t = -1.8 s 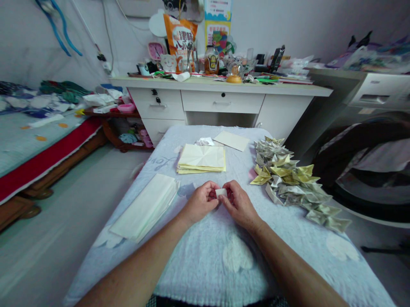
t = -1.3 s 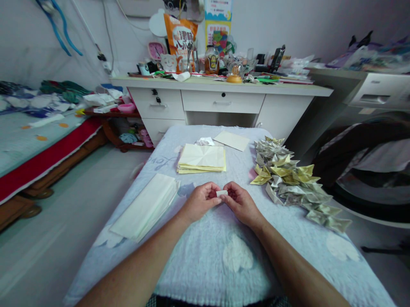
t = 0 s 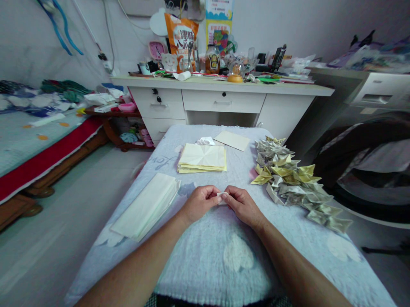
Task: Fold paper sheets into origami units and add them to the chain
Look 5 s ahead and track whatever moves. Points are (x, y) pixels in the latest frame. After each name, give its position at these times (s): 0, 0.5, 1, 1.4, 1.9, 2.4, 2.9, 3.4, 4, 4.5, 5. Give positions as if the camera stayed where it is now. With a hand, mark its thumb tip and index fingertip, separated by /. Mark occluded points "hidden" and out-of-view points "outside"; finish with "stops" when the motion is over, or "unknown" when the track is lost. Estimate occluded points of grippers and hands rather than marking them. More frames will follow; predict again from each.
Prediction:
left hand: (223, 198)/(221, 200) (222, 197)/(218, 200) (223, 197)/(220, 198) (223, 196)/(220, 193) (219, 193)/(218, 192) (218, 193)/(219, 191) (217, 192)/(219, 191) (220, 194)/(222, 191) (219, 200)/(220, 200) (216, 200)/(219, 205) (216, 200)/(218, 205)
right hand: (222, 195)/(226, 204) (222, 194)/(225, 204) (221, 195)/(226, 205) (221, 194)/(225, 202) (219, 203)/(222, 190) (219, 203)/(221, 192) (221, 200)/(222, 195) (224, 197)/(223, 194) (227, 201)/(221, 199) (225, 201)/(221, 201) (220, 201)/(218, 201)

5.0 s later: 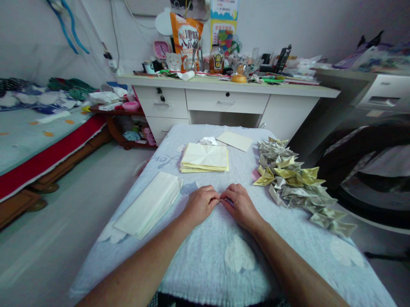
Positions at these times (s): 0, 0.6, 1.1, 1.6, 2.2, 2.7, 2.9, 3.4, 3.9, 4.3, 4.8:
left hand: (218, 200)/(220, 205) (216, 197)/(217, 203) (216, 196)/(215, 201) (214, 196)/(214, 201) (218, 196)/(214, 197) (218, 197)/(214, 197) (217, 198)/(214, 197) (212, 189)/(214, 193) (219, 198)/(220, 193) (218, 196)/(219, 192) (218, 192)/(216, 195)
right hand: (222, 201)/(220, 201) (222, 197)/(221, 200) (224, 195)/(224, 198) (224, 195)/(225, 198) (228, 190)/(227, 195) (225, 194)/(225, 193) (222, 194)/(225, 193) (221, 195)/(224, 193) (222, 198)/(225, 192) (221, 197)/(221, 197) (219, 195)/(220, 198)

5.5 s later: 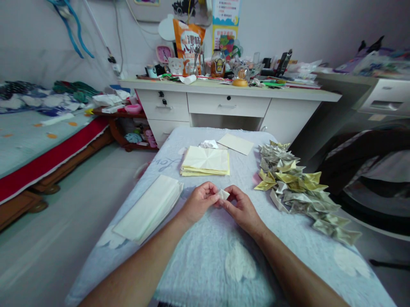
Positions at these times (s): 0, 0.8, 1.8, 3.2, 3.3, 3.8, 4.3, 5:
small cream folded paper origami unit: (224, 195) (225, 205) (223, 205) (222, 203) stops
left hand: (222, 195)/(216, 194) (220, 207)/(221, 210) (219, 206)/(222, 209) (220, 204)/(216, 207) (220, 204)/(216, 205) (221, 205)/(219, 202) (221, 205)/(222, 203) (220, 201)/(219, 207)
right hand: (220, 200)/(222, 199) (229, 208)/(224, 204) (224, 206)/(224, 207) (227, 200)/(227, 203) (227, 200)/(226, 202) (225, 203)/(224, 201) (222, 206)/(223, 202) (225, 206)/(224, 206)

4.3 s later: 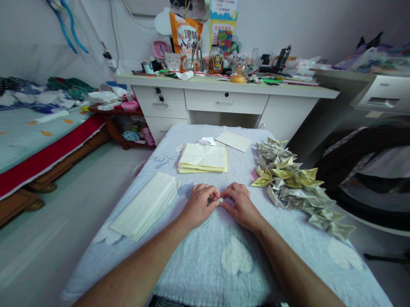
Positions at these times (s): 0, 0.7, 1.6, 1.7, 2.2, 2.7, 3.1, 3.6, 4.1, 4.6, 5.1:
left hand: (218, 202)/(219, 200) (217, 198)/(216, 203) (219, 199)/(217, 203) (220, 200)/(217, 204) (217, 200)/(220, 201) (216, 201)/(219, 203) (217, 201)/(219, 205) (215, 193)/(215, 197) (216, 191)/(215, 194) (218, 194)/(217, 197) (218, 195)/(218, 197)
right hand: (220, 203)/(220, 199) (222, 203)/(221, 202) (219, 203)/(220, 204) (218, 201)/(221, 206) (221, 203)/(221, 203) (221, 208)/(218, 197) (222, 202)/(221, 204) (226, 199)/(225, 201) (226, 198)/(227, 200) (229, 196)/(226, 193) (230, 198)/(225, 194)

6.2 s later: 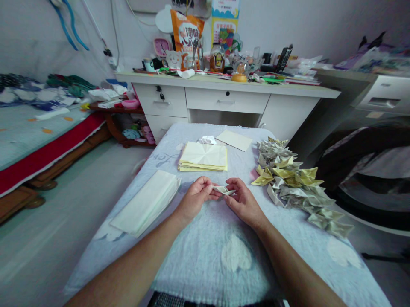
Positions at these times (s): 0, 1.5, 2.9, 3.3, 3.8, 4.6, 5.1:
small cream folded paper origami unit: (222, 190) (217, 192) (219, 203) (219, 204) (218, 207) (218, 198) (220, 197)
left hand: (216, 184)/(210, 188) (218, 192)/(216, 195) (216, 191)/(216, 195) (215, 192)/(215, 197) (212, 196)/(217, 195) (221, 201)/(221, 191) (223, 198)/(220, 190)
right hand: (225, 197)/(226, 186) (223, 195)/(224, 204) (222, 200)/(220, 192) (232, 203)/(225, 202) (220, 219)/(215, 210) (224, 203)/(221, 201) (225, 200)/(224, 202)

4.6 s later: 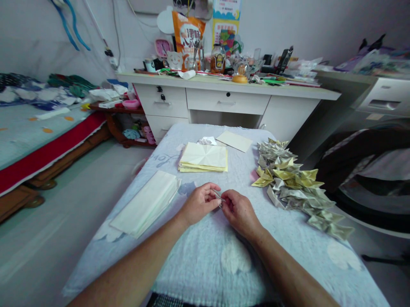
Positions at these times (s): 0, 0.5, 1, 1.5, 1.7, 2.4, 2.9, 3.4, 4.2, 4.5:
small cream folded paper origami unit: (218, 199) (220, 198) (221, 198) (218, 192) (222, 188) (260, 173) (259, 169) (258, 171) stops
left hand: (221, 202)/(221, 192) (223, 199)/(220, 191) (222, 199)/(223, 193) (216, 189)/(217, 189) (217, 190)/(218, 184) (218, 195)/(218, 187) (218, 195)/(219, 188) (219, 195)/(219, 190) (218, 194)/(218, 189) (211, 188)/(211, 184)
right hand: (224, 204)/(221, 202) (225, 201)/(224, 203) (224, 200)/(224, 203) (226, 203)/(222, 203) (231, 197)/(227, 199) (269, 177)/(265, 177) (268, 173)/(265, 174) (265, 175)/(263, 176) (257, 169)/(255, 171) (227, 172)/(225, 170)

